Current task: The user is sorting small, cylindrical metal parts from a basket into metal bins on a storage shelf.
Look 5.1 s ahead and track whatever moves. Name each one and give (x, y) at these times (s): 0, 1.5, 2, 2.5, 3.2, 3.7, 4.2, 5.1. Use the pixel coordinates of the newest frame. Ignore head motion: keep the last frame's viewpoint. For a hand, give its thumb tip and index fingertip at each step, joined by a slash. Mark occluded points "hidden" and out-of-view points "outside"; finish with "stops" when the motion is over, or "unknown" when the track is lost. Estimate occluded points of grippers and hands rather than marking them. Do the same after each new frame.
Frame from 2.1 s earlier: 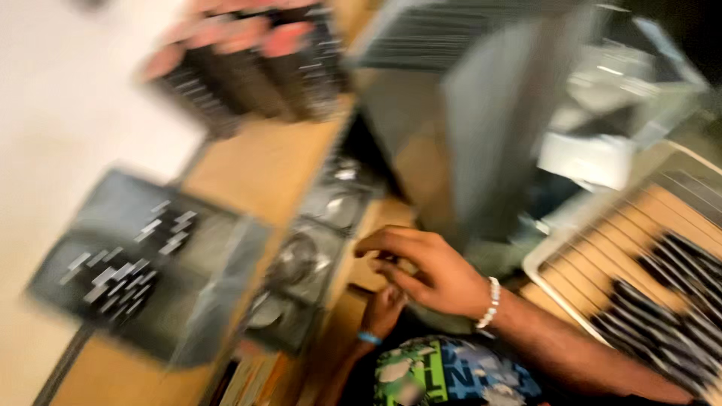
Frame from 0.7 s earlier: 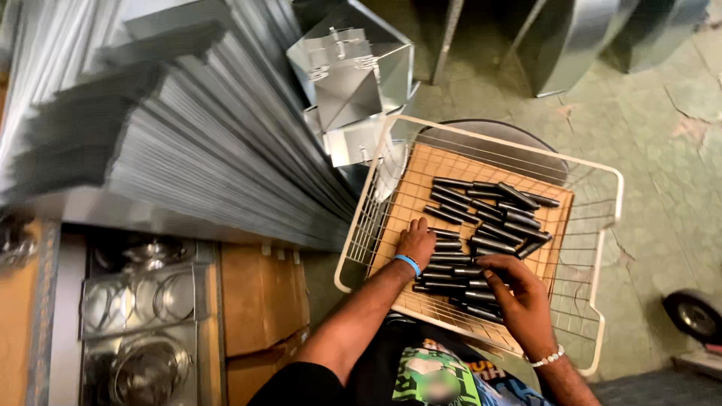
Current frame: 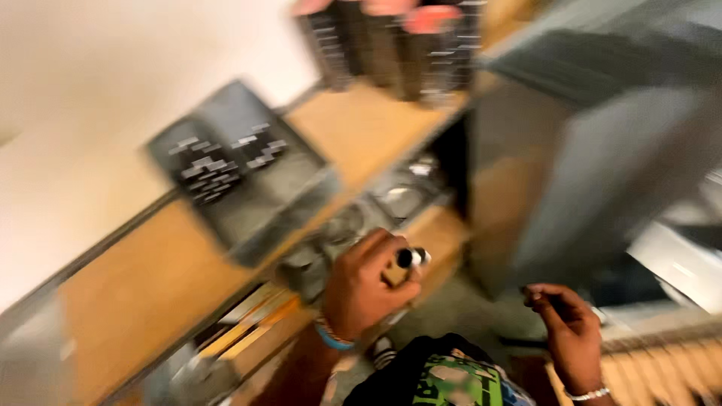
black metal pipe nipple: hidden hidden hidden outside (549, 288) (356, 218) hidden hidden
left hand: (412, 267)/(411, 253) (215, 158)/(209, 160) (612, 356)/(606, 352) (623, 397)/outside (542, 306)/(553, 290) (330, 264)/(337, 235) (254, 256)/(268, 247) (466, 265)/(470, 251)
right hand: (534, 297)/(529, 291) (550, 309)/(545, 302) outside outside (614, 372)/(610, 356) (363, 234)/(377, 249) (280, 124)/(281, 127) (501, 240)/(503, 233)

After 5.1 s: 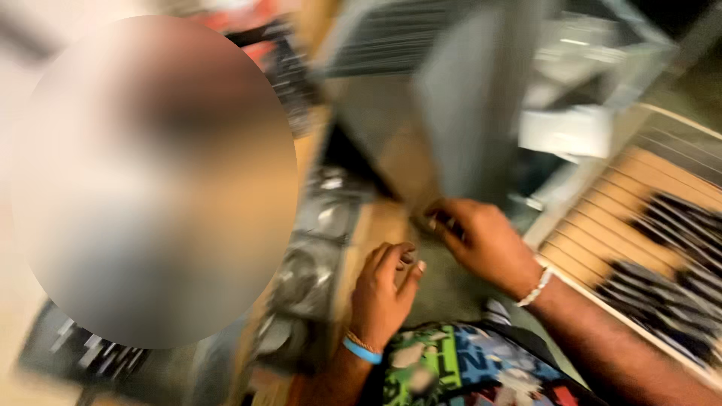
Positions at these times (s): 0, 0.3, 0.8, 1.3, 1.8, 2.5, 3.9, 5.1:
black metal pipe nipple: hidden hidden (654, 297) (628, 265) (443, 288) (109, 287) hidden hidden
black metal pipe nipple: hidden hidden hidden hidden hidden hidden (655, 256) (607, 250)
left hand: (419, 265)/(415, 250) (562, 266)/(564, 251) (633, 304)/(630, 283) (601, 269)/(597, 262) (420, 281)/(430, 282) (321, 324)/(343, 332) (594, 262)/(594, 255) (585, 243)/(575, 246)
right hand: (431, 226)/(429, 218) (597, 294)/(594, 284) (721, 378)/(712, 369) (686, 291)/(710, 258) (464, 297)/(451, 281) (145, 277)/(150, 266) (623, 307)/(624, 294) (626, 274)/(635, 246)

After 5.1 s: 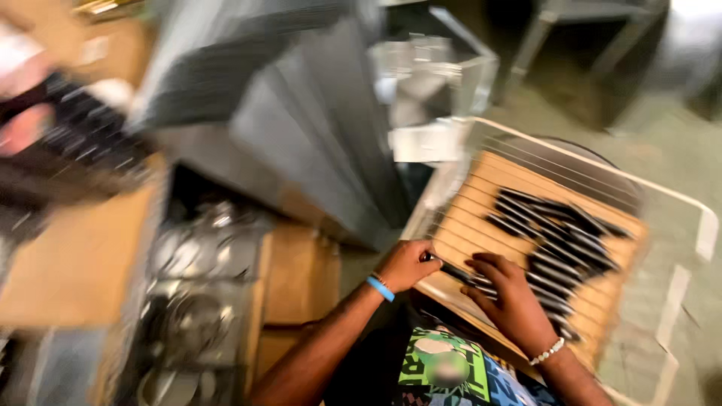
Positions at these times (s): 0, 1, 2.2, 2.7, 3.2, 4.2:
black metal pipe nipple: (450, 270) outside hidden hidden hidden hidden
black metal pipe nipple: hidden hidden (498, 265) (498, 265) (476, 256) outside
left hand: (439, 262)/(432, 265) (164, 388)/(209, 385) (453, 274)/(458, 265) (463, 262)/(479, 260) (452, 248)/(457, 246) (209, 381)/(240, 374)
right hand: (462, 291)/(467, 263) (25, 347)/(32, 335) (485, 298)/(477, 286) (574, 326)/(566, 315) (534, 272)/(527, 262) outside/(34, 384)

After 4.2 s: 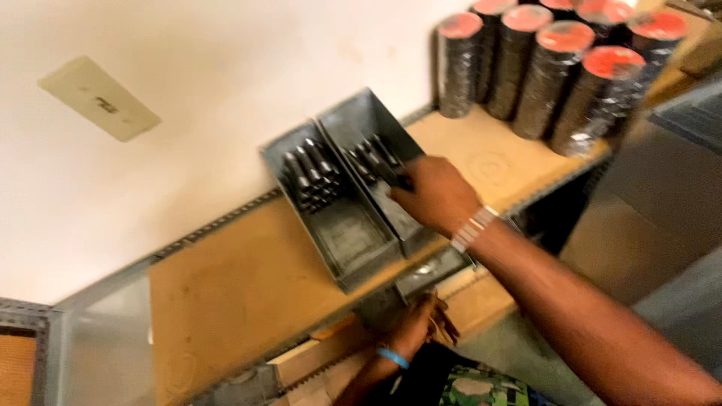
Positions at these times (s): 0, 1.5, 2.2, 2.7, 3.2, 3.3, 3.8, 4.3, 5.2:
black metal pipe nipple: hidden hidden hidden hidden outside outside (543, 297) (367, 146) hidden
left hand: (433, 290)/(447, 310) (458, 303)/(460, 325) (649, 390)/(635, 400) outside outside (652, 405)/outside (518, 325)/(518, 333) (460, 297)/(458, 312) (614, 371)/(615, 370)
right hand: (388, 194)/(407, 191) (407, 175)/(398, 168) outside outside outside outside (550, 314)/(541, 298) (382, 152)/(380, 151) (675, 362)/(669, 338)

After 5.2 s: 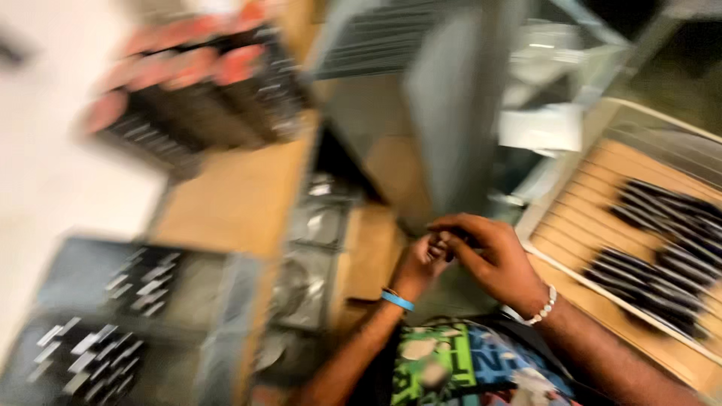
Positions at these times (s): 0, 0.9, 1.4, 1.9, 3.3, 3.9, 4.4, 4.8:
black metal pipe nipple: hidden (601, 262) (594, 250) (497, 257) hidden hidden hidden hidden
left hand: (449, 251)/(451, 248) (587, 265)/(585, 253) (589, 253)/(578, 248) (492, 252)/(486, 269) (352, 285)/(370, 291) (562, 237)/(558, 236) (583, 270)/(575, 258) (593, 255)/(580, 249)
right hand: (444, 236)/(430, 226) outside outside (505, 271)/(501, 259) (215, 270)/(181, 276) (608, 251)/(599, 240) (719, 325)/(710, 313) (700, 293)/(687, 283)

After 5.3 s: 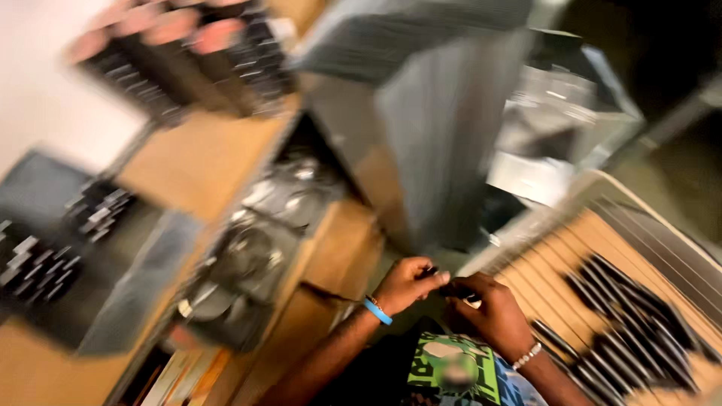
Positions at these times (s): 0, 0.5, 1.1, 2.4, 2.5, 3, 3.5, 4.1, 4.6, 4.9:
black metal pipe nipple: (449, 285) (115, 228) (99, 206) hidden hidden hidden hidden hidden hidden hidden
black metal pipe nipple: hidden hidden hidden (525, 332) (521, 331) (512, 304) (307, 262) (89, 200) hidden hidden
left hand: (448, 276)/(423, 283) (260, 274)/(293, 293) (255, 290)/(278, 322) (510, 321)/(516, 317) (505, 320)/(514, 314) (506, 292)/(489, 289) (281, 242)/(315, 263) (260, 294)/(276, 318) (295, 267)/(304, 292) (384, 280)/(384, 289)
right hand: (452, 302)/(447, 289) (134, 247)/(159, 238) (119, 205)/(122, 209) (620, 396)/(619, 384) (621, 402)/(620, 387) (525, 315)/(530, 294) (312, 285)/(311, 277) (108, 200)/(119, 195) (89, 192)/(96, 192) (282, 249)/(282, 247)

